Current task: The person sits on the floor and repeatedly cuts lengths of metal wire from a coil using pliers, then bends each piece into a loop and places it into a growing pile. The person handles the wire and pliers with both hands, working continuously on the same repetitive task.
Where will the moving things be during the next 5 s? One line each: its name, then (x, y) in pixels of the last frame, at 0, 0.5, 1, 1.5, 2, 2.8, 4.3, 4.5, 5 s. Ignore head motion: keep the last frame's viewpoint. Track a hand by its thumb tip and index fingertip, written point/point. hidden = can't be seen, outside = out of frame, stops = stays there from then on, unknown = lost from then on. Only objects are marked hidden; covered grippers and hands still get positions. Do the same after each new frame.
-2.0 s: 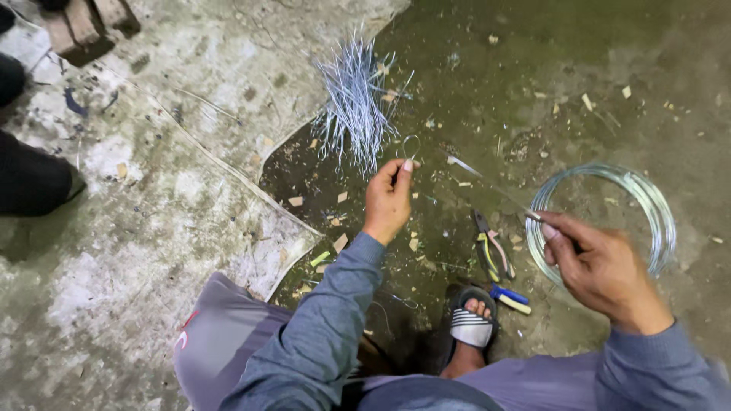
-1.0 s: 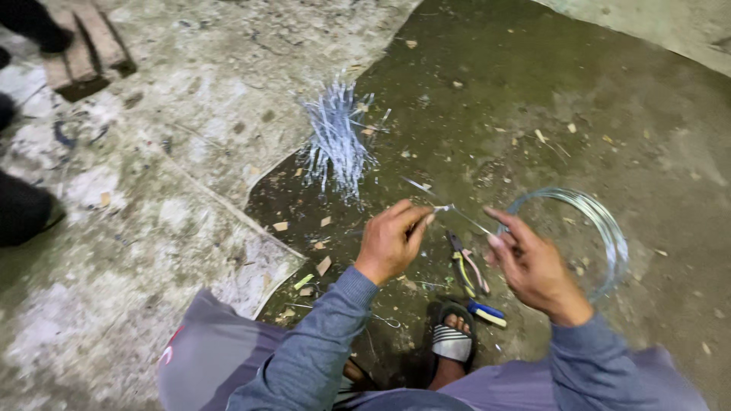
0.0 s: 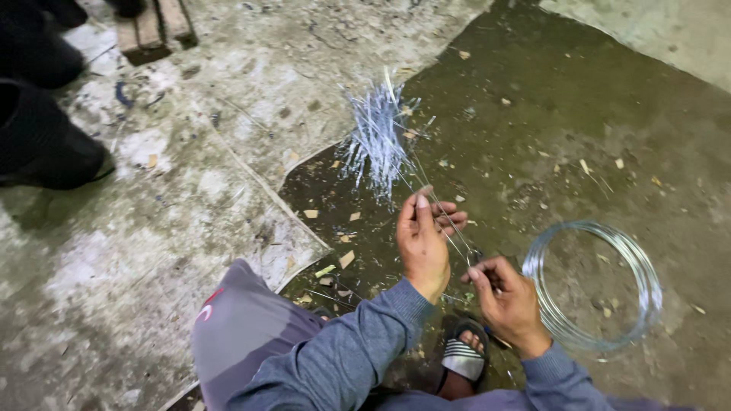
twisted multi-strand wire with loop: (434, 208) (416, 236) (438, 243) (462, 250) (445, 230) (421, 219) (441, 221) (446, 221) (413, 259)
left hand: (422, 201)/(433, 190) (363, 171)/(374, 155) (391, 175)/(396, 154) (425, 184)/(437, 172) (415, 177)/(435, 171) (368, 157)/(381, 153) (416, 170)/(429, 188) (482, 261)/(466, 260) (457, 292)/(472, 285)
right hand: (473, 272)/(475, 273) (459, 297)/(456, 301) (482, 305)/(486, 298) (490, 301)/(493, 295) (490, 300)/(492, 293) (493, 290)/(480, 283) (498, 276)/(492, 273) (502, 273)/(497, 271) (485, 294)/(481, 295)

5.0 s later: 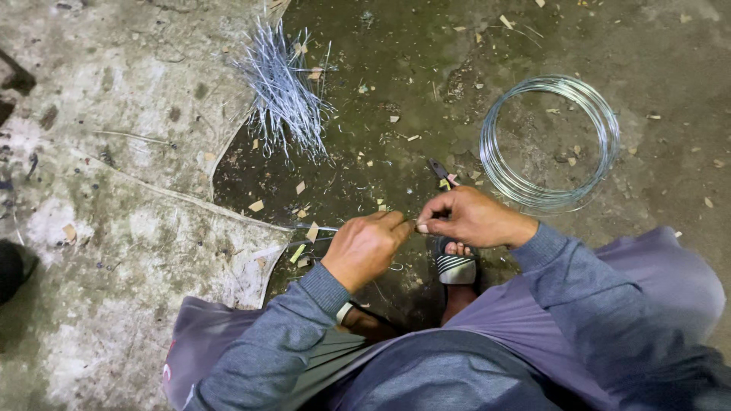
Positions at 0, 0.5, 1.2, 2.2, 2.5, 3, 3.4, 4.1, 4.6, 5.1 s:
twisted multi-strand wire with loop: (337, 229) (375, 211) (374, 198) (374, 209) (387, 214) (384, 199) (392, 210) (407, 220) (399, 211) (408, 226)
left hand: (394, 241)/(406, 226) (375, 217)/(381, 207) (366, 205)/(370, 195) (363, 218)/(368, 209) (377, 220)/(382, 217) (376, 208)/(379, 202) (390, 226)/(384, 222) (392, 239)/(399, 223) (388, 219)/(390, 210) (397, 234)/(399, 225)
right hand: (423, 228)/(423, 228) (674, 102)/(688, 60) (446, 185)/(437, 172) (449, 210)/(434, 177) (436, 205)/(423, 194) (412, 233)/(396, 213) (423, 226)/(409, 215) (432, 218)/(420, 208) (424, 235)/(412, 230) (415, 202)/(408, 203)

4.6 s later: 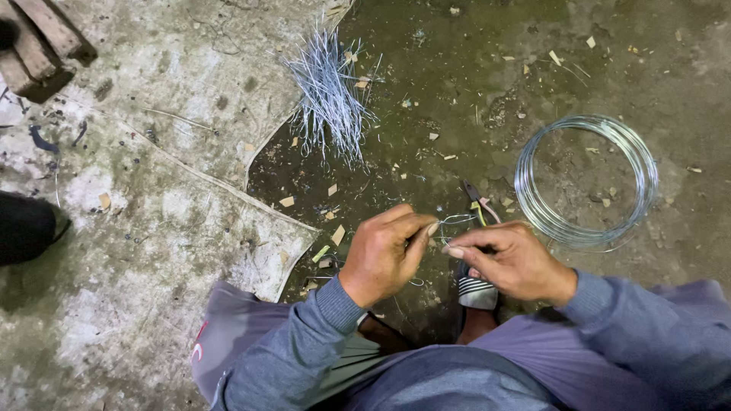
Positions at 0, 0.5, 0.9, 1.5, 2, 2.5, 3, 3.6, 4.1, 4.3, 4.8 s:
twisted multi-strand wire with loop: (440, 224) (448, 239) (441, 222) (446, 231) (445, 215) (447, 227) (448, 230) (439, 213) (431, 202) (435, 200) (443, 220)
left hand: (431, 230)/(434, 221) (438, 246)/(443, 237) (430, 233)/(433, 223) (435, 240)/(442, 227) (435, 222)/(435, 211) (433, 243)/(440, 233) (440, 241)/(444, 226) (430, 227)/(430, 217) (428, 207)/(430, 206) (427, 210)/(429, 203) (423, 231)/(429, 223)
right hand: (459, 251)/(447, 245) (456, 218)/(447, 217) (460, 252)/(454, 243) (455, 236)/(450, 245) (460, 242)/(451, 236) (463, 230)/(467, 224) (459, 227)/(452, 236) (452, 230)/(440, 230) (434, 223)/(430, 220) (450, 206)/(449, 188) (494, 206)/(505, 217)

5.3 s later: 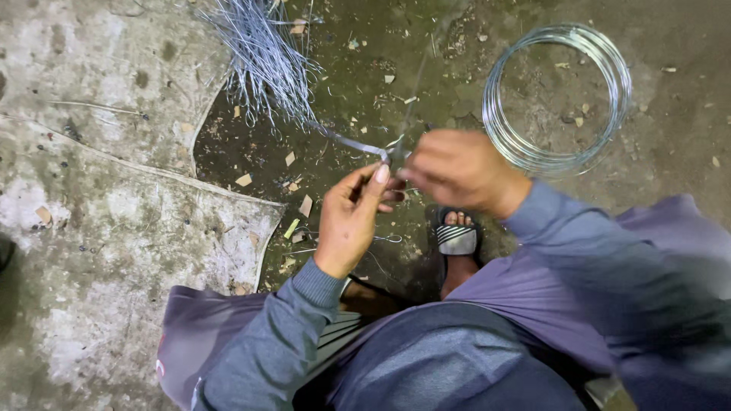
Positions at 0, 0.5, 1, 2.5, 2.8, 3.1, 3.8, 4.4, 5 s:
twisted multi-strand wire with loop: (383, 152) (374, 131) (371, 81) (443, 97) (447, 103) (457, 108) (400, 76) (433, 92) (435, 89)
blue and cream handled pliers: (478, 211) (478, 211) (452, 203) (280, 275) (287, 273) (301, 265) (327, 258) (215, 328) (271, 290)
left hand: (382, 175)/(391, 168) (367, 173)/(371, 160) (343, 169)/(346, 159) (356, 189)/(355, 182) (356, 190)/(355, 183) (357, 191)/(356, 184) (353, 183)/(363, 186) (363, 191)/(371, 195) (373, 197)/(361, 179)
right hand: (408, 180)/(421, 173) (481, 207)/(485, 186) (474, 208)/(477, 202) (397, 217)/(390, 211) (397, 219)/(394, 214) (398, 219)/(396, 219) (407, 221)/(402, 221) (408, 225)/(415, 216) (411, 216)/(417, 209)

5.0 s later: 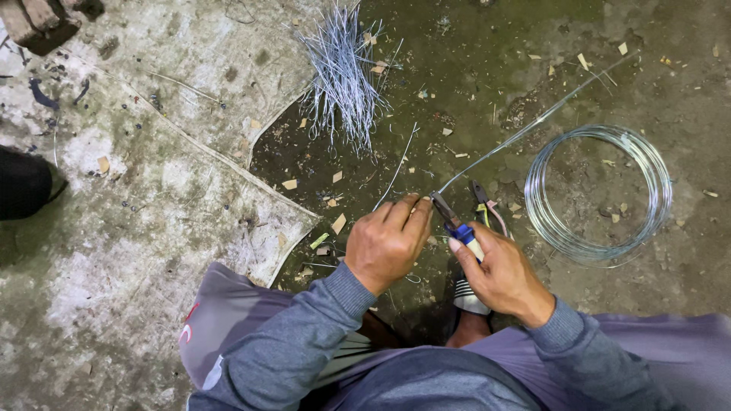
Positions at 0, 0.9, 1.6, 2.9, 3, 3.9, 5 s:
twisted multi-strand wire with loop: (512, 138) (503, 133) (491, 136) (492, 131) (492, 131) (477, 113) (391, 174)
blue and cream handled pliers: (461, 233) (458, 232) (457, 233) (459, 234) (459, 234) (484, 205) (438, 246)
left hand: (430, 216)/(424, 198) (423, 213)/(422, 200) (424, 205)/(430, 206) (424, 202)/(432, 208) (424, 203)/(433, 208) (434, 209)/(438, 201) (421, 246)/(430, 244)
right hand: (455, 245)/(460, 241) (449, 247)/(454, 239) (449, 248)/(450, 244) (447, 246)/(455, 238) (448, 246)/(454, 235) (458, 227)/(470, 226) (434, 259)/(440, 247)

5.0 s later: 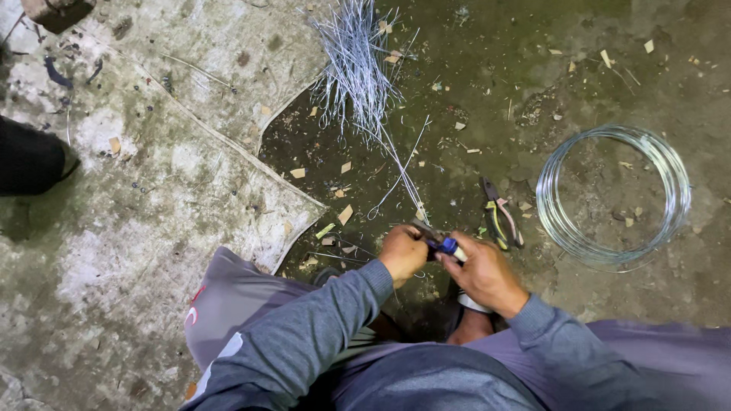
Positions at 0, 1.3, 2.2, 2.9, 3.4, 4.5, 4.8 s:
blue and cream handled pliers: (445, 244) (477, 230) (484, 217) (484, 206) (450, 247) (557, 213) (554, 229)
single wire piece with loop: (403, 171) (416, 150) (415, 147) (445, 148) (353, 222) (547, 310) (587, 346)
left hand: (427, 243)/(437, 242) (388, 207)/(377, 193) (385, 208)/(385, 201) (438, 160)/(446, 159) (319, 99)/(334, 94) (481, 249)/(484, 269) (498, 271)/(505, 287)
right hand: (441, 258)/(448, 246) (474, 245)/(485, 222) (472, 231)/(478, 223) (464, 216)/(464, 209) (431, 262)/(432, 249) (515, 226)/(523, 208) (528, 257)/(523, 229)

